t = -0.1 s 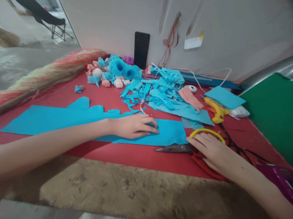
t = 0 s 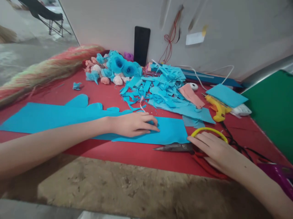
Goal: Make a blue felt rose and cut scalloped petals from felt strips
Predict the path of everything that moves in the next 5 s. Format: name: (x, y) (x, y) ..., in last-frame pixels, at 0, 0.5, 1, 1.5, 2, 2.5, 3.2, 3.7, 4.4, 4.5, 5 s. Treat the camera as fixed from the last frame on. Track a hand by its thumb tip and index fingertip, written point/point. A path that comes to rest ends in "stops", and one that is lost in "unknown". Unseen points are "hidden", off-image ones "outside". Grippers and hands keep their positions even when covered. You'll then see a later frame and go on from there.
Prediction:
long blue felt strip: (98, 119) (98, 117) (97, 116) (97, 116) (97, 115) (99, 117) (101, 116) (101, 115) (111, 120) (113, 122) (115, 123)
scissors with red and yellow handles: (196, 150) (197, 151) (188, 148) (187, 149) (186, 148) (179, 145) (178, 148) (180, 148) (187, 150) (185, 150) (182, 149)
left hand: (149, 132)/(159, 133) (149, 132)/(158, 132) (150, 133)/(158, 132) (150, 133)/(158, 132) (150, 133)/(158, 132) (149, 133)/(158, 132) (150, 133)/(158, 132) (129, 128)/(140, 130) (139, 131)/(149, 133) stops
right hand: (209, 147)/(187, 139) (207, 149)/(190, 141) (197, 147)/(182, 136) (193, 147)/(182, 139) (196, 147)/(181, 137) (186, 143)/(174, 132) (186, 142)/(170, 139) (191, 140)/(171, 135) (205, 154)/(184, 137) (202, 153)/(182, 137) (197, 143)/(180, 138)

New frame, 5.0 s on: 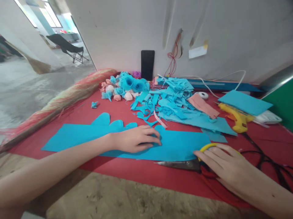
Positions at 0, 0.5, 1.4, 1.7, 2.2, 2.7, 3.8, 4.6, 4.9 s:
long blue felt strip: (127, 137) (129, 138) (129, 139) (129, 139) (129, 140) (131, 141) (149, 145) (153, 150) (153, 149)
scissors with red and yellow handles: (201, 167) (199, 168) (192, 169) (183, 165) (182, 169) (172, 165) (185, 172) (188, 173) (183, 173)
left hand: (151, 146)/(160, 147) (151, 146)/(160, 146) (152, 146)/(160, 146) (152, 146)/(160, 146) (151, 147)/(160, 146) (152, 146)/(160, 146) (138, 143)/(147, 146) (141, 151)/(150, 148) (141, 151)/(150, 147)
right hand: (218, 160)/(196, 154) (219, 173)/(194, 155) (210, 174)/(188, 158) (200, 172)/(179, 154) (196, 171)/(177, 160) (184, 170)/(168, 155) (199, 178)/(178, 162) (199, 176)/(180, 161) (199, 176)/(177, 163)

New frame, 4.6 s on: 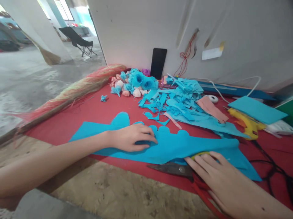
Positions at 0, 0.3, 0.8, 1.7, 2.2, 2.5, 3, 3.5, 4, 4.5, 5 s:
long blue felt strip: (160, 147) (160, 146) (161, 145) (162, 145) (162, 146) (162, 146) (163, 145) (163, 145) (163, 143) (162, 143) (173, 144)
scissors with red and yellow handles: (193, 173) (189, 172) (192, 176) (180, 169) (180, 171) (182, 174) (169, 167) (171, 172) (160, 167) (157, 169) (172, 171)
left hand: (148, 147)/(157, 144) (148, 147)/(157, 144) (148, 147)/(158, 144) (149, 147)/(158, 144) (149, 147)/(157, 144) (149, 147)/(157, 144) (149, 147)/(157, 144) (149, 147)/(157, 143) (148, 147)/(157, 143) (149, 147)/(157, 144) (144, 141)/(150, 143)
right hand: (204, 177)/(186, 161) (206, 177)/(184, 162) (208, 179)/(188, 167) (192, 176)/(176, 160) (194, 173)/(176, 161) (194, 177)/(178, 165) (178, 176)/(165, 159) (183, 175)/(167, 162) (168, 174)/(157, 157) (167, 169)/(154, 159) (180, 171)/(169, 164)

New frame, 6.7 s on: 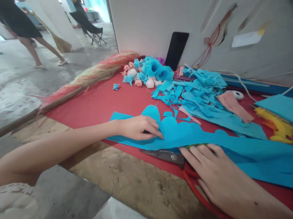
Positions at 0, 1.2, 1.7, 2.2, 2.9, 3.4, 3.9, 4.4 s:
long blue felt strip: (199, 138) (196, 139) (194, 141) (195, 140) (197, 143) (196, 143) stops
scissors with red and yellow handles: (185, 161) (163, 157) (163, 161) (173, 166) (161, 159) (159, 162) (151, 159) (149, 160)
left hand: (157, 137)/(163, 141) (156, 136)/(162, 141) (156, 137)/(163, 140) (139, 137)/(147, 140) (139, 136)/(147, 140) stops
right hand: (194, 169)/(180, 152) (172, 162)/(161, 147) (174, 156)/(162, 150) (190, 168)/(171, 156) (168, 162)/(159, 148) (169, 161)/(160, 151) (160, 159)/(152, 149) (161, 160)/(150, 148)

